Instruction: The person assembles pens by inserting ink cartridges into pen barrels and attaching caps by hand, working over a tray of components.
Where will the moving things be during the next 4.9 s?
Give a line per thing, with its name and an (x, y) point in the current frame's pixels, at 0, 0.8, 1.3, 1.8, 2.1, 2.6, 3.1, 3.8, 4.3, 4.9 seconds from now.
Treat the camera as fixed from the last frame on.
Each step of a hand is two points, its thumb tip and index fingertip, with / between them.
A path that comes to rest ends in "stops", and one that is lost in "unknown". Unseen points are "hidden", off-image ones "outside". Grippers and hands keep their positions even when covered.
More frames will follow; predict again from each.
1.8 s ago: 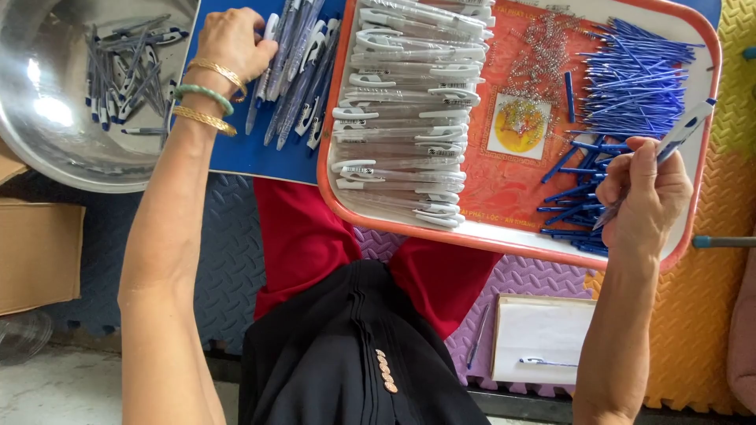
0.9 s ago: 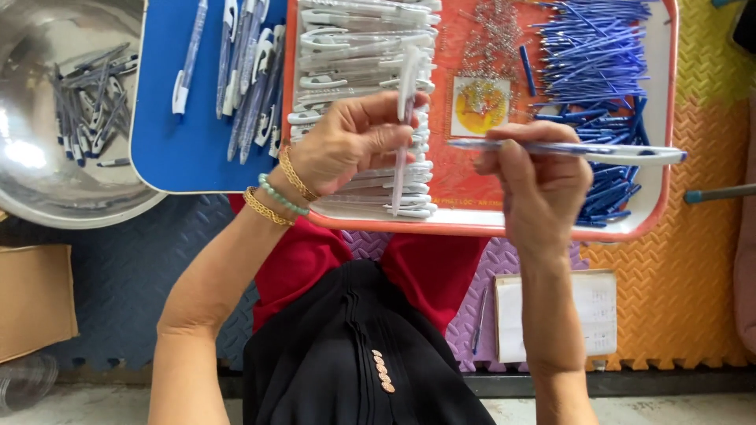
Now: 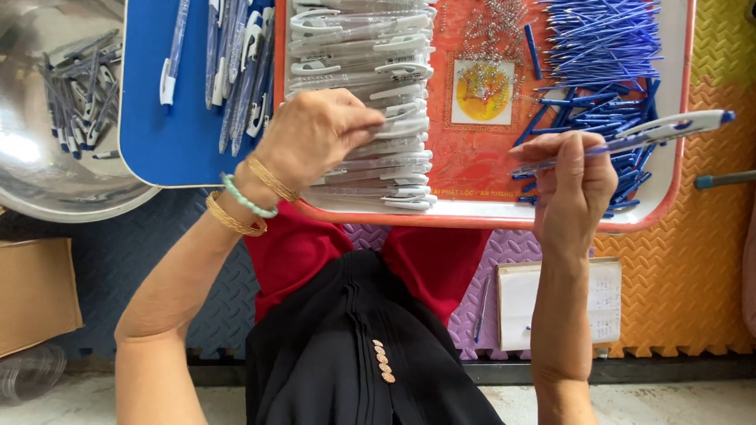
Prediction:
clear pen with white clip and blue button: (624, 143) (596, 149) (500, 114) (576, 116) (585, 154) (570, 156) (534, 221) (620, 209) (654, 87) (730, 149)
clear pen with white clip: (175, 50) (162, 43) (403, 156) (432, 163) (436, 163) (440, 163) (444, 164) (447, 171) (452, 183) (454, 141)
left hand: (373, 138)/(385, 122) (164, 30)/(161, 21) (417, 164)/(411, 160) (434, 175)/(454, 143) (437, 173)/(459, 145) (445, 177)/(464, 136) (450, 173)/(468, 133) (454, 178)/(473, 141) (452, 188)/(488, 157) (450, 149)/(478, 130)
right hand: (574, 137)/(547, 145) (552, 146)/(531, 155) (485, 123)/(456, 100) (571, 115)/(511, 111) (510, 144)/(533, 143) (484, 146)/(497, 143) (460, 163)/(478, 176) (554, 168)/(535, 169) (619, 82)/(578, 109) (669, 135)/(654, 133)

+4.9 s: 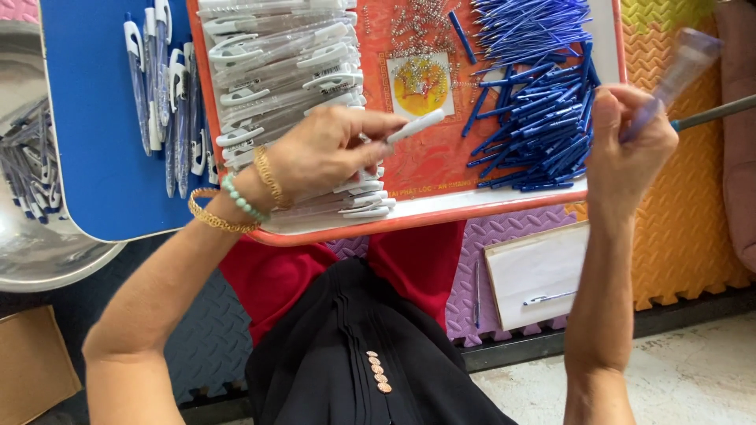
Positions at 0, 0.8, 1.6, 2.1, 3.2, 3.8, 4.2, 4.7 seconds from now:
clear pen with white clip and blue button: (659, 97) (574, 75) (630, 52) (625, 23) (376, 206) (404, 206) (429, 196) (482, 184)
clear pen with white clip: (376, 145) (343, 36) (408, 55) hidden hidden hidden hidden hidden
clear pen with white clip: hidden hidden hidden hidden hidden hidden (151, 105) (197, 121)
thin blue ink refill: hidden (462, 73) (531, 55) hidden hidden hidden hidden hidden
left hand: (388, 148)/(413, 125) (332, 14)/(327, 54) (429, 67)/(413, 60) unknown
right hand: (600, 93)/(587, 94) (517, 87)/(507, 86) (576, 51)/(568, 64) (596, 22)/(582, 14) (370, 184)/(356, 174) (405, 186)/(373, 171) (400, 182)/(397, 170) (436, 164)/(417, 175)

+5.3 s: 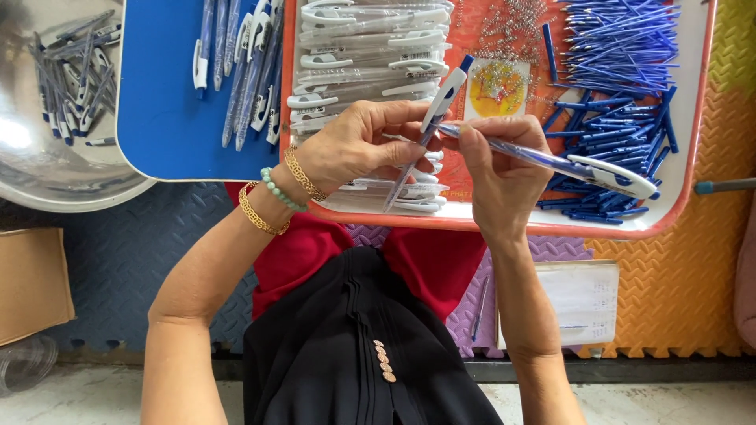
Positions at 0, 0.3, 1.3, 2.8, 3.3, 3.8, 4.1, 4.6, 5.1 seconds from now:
clear pen with white clip and blue button: (549, 162) (549, 161) (649, 126) (728, 110) (621, 97) (687, 73) (720, 61) (641, 33) (591, 51)
clear pen with white clip: (428, 133) (430, 135) (463, 151) (435, 186) (444, 180) (445, 50) (464, 60) (500, 80) (421, 109)
left hand: (424, 153)/(446, 107) (426, 158)/(447, 108) (462, 167)/(491, 139) (445, 195)/(484, 154) (455, 188)/(497, 148) (474, 66)/(475, 71) (494, 41)/(491, 54) (513, 83)/(527, 72) (406, 132)/(419, 114)
right hand: (467, 128)/(477, 128) (466, 130)/(475, 129) (567, 102)/(545, 96) (697, 98)/(664, 139) (584, 113)/(560, 112) (684, 25)/(667, 59) (700, 29)/(683, 70) (584, 72)/(570, 52) (536, 86)/(512, 91)

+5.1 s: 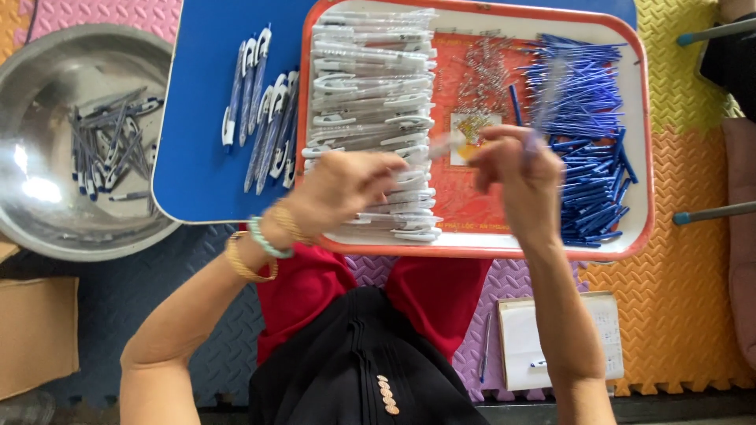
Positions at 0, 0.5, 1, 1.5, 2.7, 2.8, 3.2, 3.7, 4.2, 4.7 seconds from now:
clear pen with white clip and blue button: (541, 112) (597, 309) hidden hidden (463, 299) (467, 277) (483, 207) (586, 223) (508, 251) (488, 282)
clear pen with white clip: (408, 162) (288, 154) (344, 177) hidden hidden hidden hidden hidden hidden hidden
clear pen with white clip: (234, 97) (234, 97) (234, 97) (234, 97) (212, 136) (210, 140) (394, 285) (417, 248) (405, 237) (399, 243)
left hand: (396, 181)/(406, 166) (287, 177)/(291, 159) (341, 182)/(345, 174) (348, 168)/(352, 163) unknown
right hand: (501, 140)/(483, 144) (581, 292)/(558, 287) (436, 254)/(434, 250) (440, 279)/(437, 277) (451, 298)/(444, 300) (449, 279)/(430, 282) (447, 226)/(431, 199) (564, 227)/(496, 210) (428, 230)/(442, 226) (414, 234)/(421, 238)

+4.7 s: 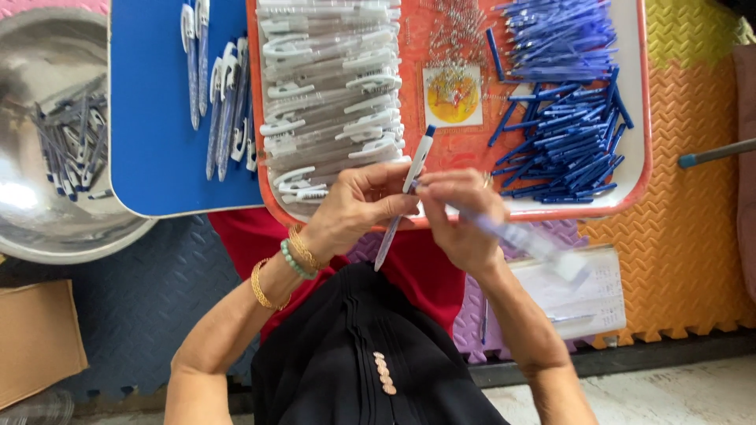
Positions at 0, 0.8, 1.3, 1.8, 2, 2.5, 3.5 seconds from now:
clear pen with white clip and blue button: (502, 230) (508, 247) (532, 147) (487, 146) (496, 131) (669, 104) (666, 121)
clear pen with white clip: (404, 198) (405, 198) (405, 206) (397, 189) (403, 190) (396, 180) (495, 41)
left hand: (418, 202)/(424, 164) (416, 196)/(424, 161) (429, 202)/(451, 159) (425, 190)/(450, 152) (424, 194)/(452, 159) (431, 180)/(458, 145) (494, 45)/(508, 38)
right hand: (418, 188)/(427, 191) (444, 196)/(443, 203) (467, 153)/(452, 152) (463, 145)/(456, 163) (460, 147)/(461, 188) (621, 115)/(604, 153) (640, 137)/(628, 137)

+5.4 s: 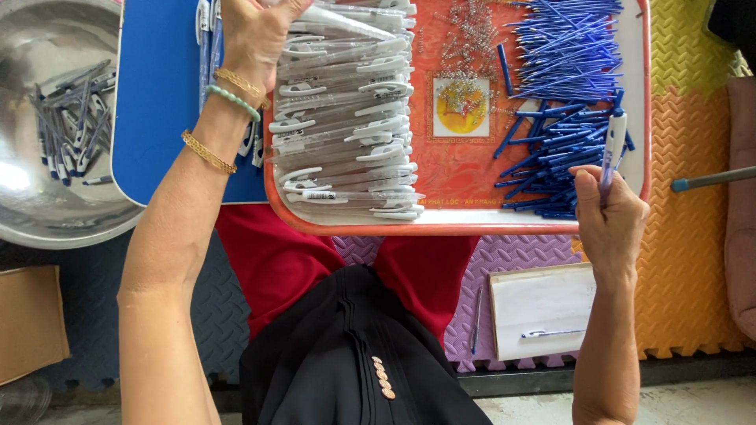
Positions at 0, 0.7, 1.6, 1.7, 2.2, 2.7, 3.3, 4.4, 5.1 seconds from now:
clear pen with white clip and blue button: (610, 163) (583, 148) (602, 168) (572, 158) (505, 132) (499, 131) (558, 155) (630, 104) (520, 125)
clear pen with white clip: (203, 53) hidden (270, 77) (314, 92) (371, 131) (385, 141) (388, 153) (413, 212) (420, 132)
right hand: (583, 172)/(573, 175) (551, 163)/(535, 169) (552, 150)/(533, 163) (505, 141)/(496, 151) (431, 121)/(435, 117) (419, 121)/(424, 117) (449, 121)/(445, 132) (609, 123)/(607, 138) (495, 125)/(461, 116)

